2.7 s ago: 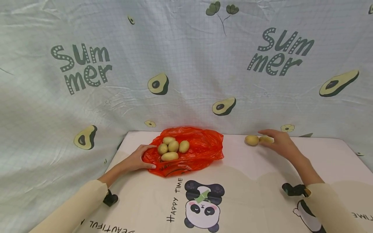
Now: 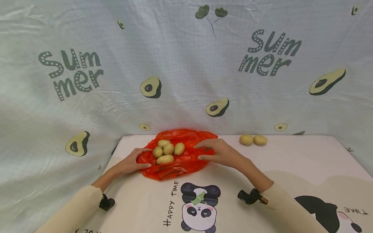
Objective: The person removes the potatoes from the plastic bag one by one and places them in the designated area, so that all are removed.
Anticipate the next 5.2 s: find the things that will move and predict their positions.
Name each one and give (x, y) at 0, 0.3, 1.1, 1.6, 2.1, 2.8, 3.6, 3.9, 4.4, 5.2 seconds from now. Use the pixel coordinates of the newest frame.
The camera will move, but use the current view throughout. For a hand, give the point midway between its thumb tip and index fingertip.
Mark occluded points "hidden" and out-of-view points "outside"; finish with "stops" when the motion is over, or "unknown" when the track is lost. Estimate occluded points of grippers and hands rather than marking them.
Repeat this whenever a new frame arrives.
long yellow potato: (165, 159) (165, 159) (165, 159) (165, 159) (164, 159) (163, 158) (164, 148) (169, 147) (174, 148) (184, 144)
right hand: (194, 154) (185, 155) (165, 154) (161, 154) (161, 160) (157, 162) (158, 152) (162, 151) (167, 151) (174, 149)

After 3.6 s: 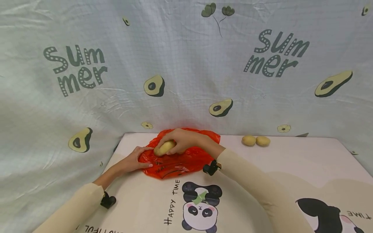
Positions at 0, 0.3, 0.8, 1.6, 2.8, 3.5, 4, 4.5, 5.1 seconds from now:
long yellow potato: (167, 148) (172, 146) (176, 147) (187, 143) (207, 140) (216, 137) (226, 138) (234, 138) (245, 136)
right hand: (160, 151) (164, 150) (170, 151) (177, 149) (197, 143) (208, 140) (219, 140) (226, 140) (238, 138)

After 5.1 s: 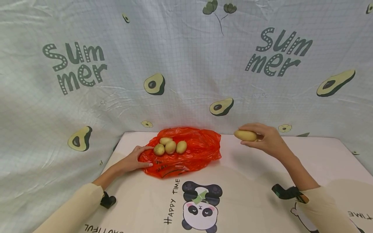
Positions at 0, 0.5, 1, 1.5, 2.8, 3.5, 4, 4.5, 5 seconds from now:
long yellow potato: (245, 135) (257, 136) (268, 137) (277, 133) (284, 135) (289, 134) (286, 135) (284, 137) (283, 138)
right hand: (239, 137) (252, 137) (262, 138) (271, 135) (279, 135) (282, 135) (282, 136) (280, 137) (279, 138)

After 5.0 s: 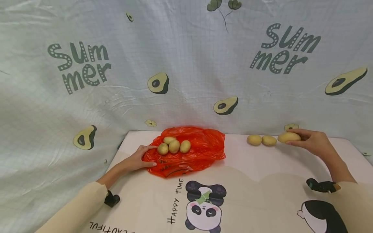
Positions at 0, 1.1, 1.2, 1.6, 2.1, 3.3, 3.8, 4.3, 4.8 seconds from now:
right hand: (285, 137) (286, 141) (286, 141) (283, 140) (285, 138) (254, 141) (241, 145) (233, 149) (224, 147)

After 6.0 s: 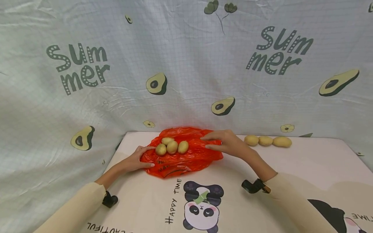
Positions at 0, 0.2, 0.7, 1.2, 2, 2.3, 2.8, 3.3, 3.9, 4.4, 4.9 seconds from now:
oval yellow potato: (183, 147) (183, 147) (183, 147) (183, 147) (183, 147) (183, 147) (183, 147) (183, 144) (185, 143) (198, 140) (208, 138)
right hand: (201, 145) (198, 144) (190, 141) (183, 140) (181, 145) (180, 147) (180, 148) (180, 146) (181, 145) (194, 143) (203, 140)

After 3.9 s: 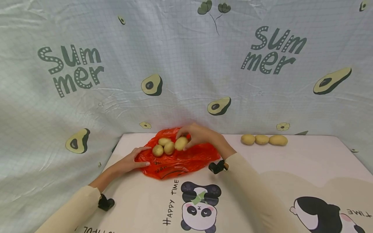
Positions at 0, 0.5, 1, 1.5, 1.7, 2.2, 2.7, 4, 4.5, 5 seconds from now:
oval yellow potato: (181, 144) (195, 140) (204, 138) (210, 140) (212, 140) (219, 142) (226, 142) (233, 142) (234, 142) (239, 142)
left hand: (148, 156) (143, 154) (142, 155) stops
right hand: (178, 146) (190, 143) (199, 140) (204, 142) (207, 143) (213, 144) (221, 145) (228, 145) (229, 145) (234, 145)

